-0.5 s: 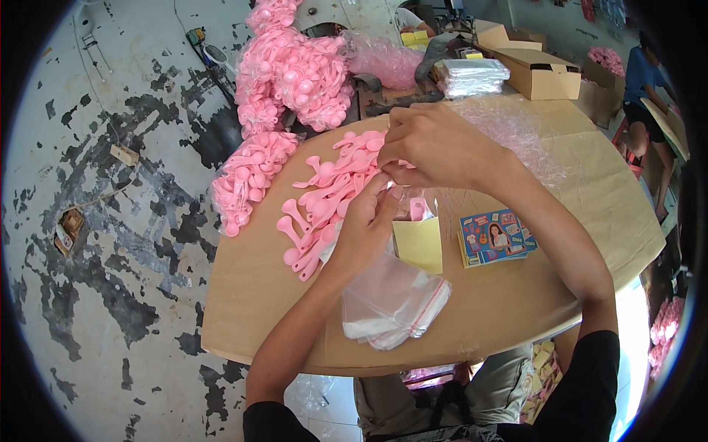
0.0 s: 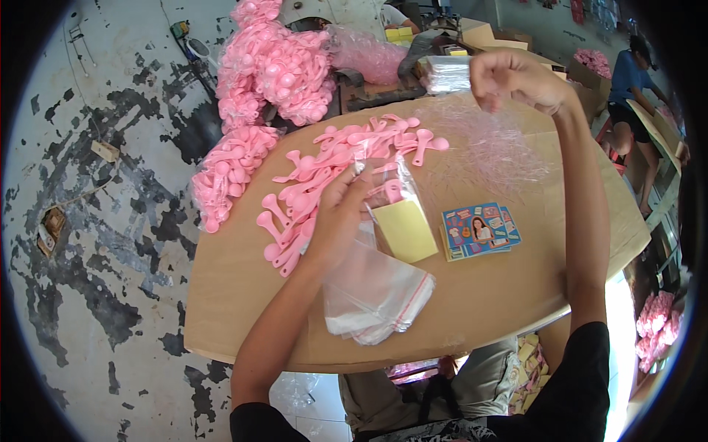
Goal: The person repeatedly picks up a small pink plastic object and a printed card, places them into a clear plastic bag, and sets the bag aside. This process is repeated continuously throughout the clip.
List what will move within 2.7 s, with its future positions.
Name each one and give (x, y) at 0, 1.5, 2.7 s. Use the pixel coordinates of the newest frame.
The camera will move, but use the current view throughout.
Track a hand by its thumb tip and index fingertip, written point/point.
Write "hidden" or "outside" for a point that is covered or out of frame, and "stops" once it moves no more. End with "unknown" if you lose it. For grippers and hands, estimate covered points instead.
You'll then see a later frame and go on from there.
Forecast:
clear plastic bag with yellow card and pink scoop: (400, 217) (411, 227) (414, 199)
left hand: (367, 168)/(381, 160) (404, 203)/(411, 185) (396, 208)/(387, 183)
right hand: (476, 91)/(467, 94) (447, 202)/(427, 192) (439, 188)/(427, 152)

